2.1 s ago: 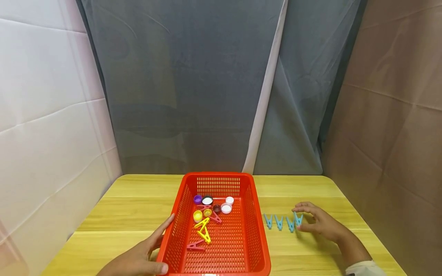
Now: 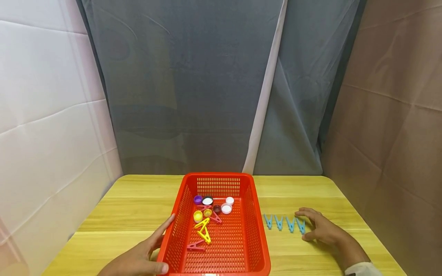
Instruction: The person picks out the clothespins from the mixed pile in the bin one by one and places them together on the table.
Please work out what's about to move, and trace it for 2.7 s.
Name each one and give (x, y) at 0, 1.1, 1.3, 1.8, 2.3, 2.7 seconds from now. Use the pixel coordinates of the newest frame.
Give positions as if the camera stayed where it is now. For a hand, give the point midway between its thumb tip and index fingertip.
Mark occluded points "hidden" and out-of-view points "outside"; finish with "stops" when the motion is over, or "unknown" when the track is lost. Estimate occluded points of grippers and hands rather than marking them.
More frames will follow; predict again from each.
right hand: (287, 226) (280, 208) (271, 200) (247, 190) (224, 197) (216, 206)

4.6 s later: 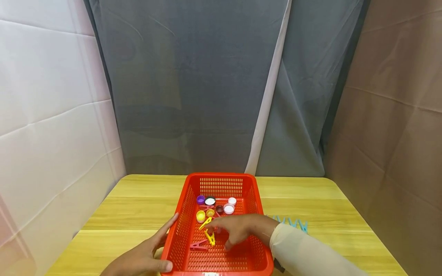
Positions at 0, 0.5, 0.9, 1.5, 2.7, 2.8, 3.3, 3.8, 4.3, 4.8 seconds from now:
yellow clothespin: (211, 238) (213, 238) (217, 240) (220, 231) (257, 208) (260, 208) (274, 209) (277, 219) (276, 231) (276, 237)
right hand: (206, 239) (207, 240) (207, 239) (207, 233) (242, 209) (245, 208) (259, 208) (261, 217) (260, 230) (261, 238)

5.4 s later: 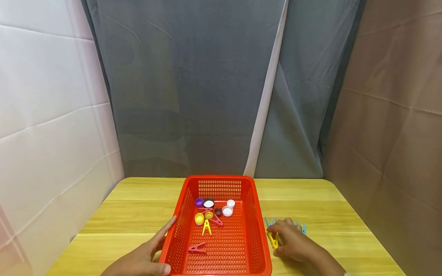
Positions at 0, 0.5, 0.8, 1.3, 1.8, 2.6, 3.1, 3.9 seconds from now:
right hand: (260, 243) (259, 244) (259, 244) (258, 245) (258, 244) (257, 224) (246, 208) (218, 188)

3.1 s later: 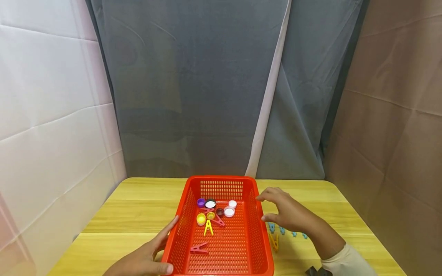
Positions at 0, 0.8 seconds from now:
right hand: (248, 209) (220, 188)

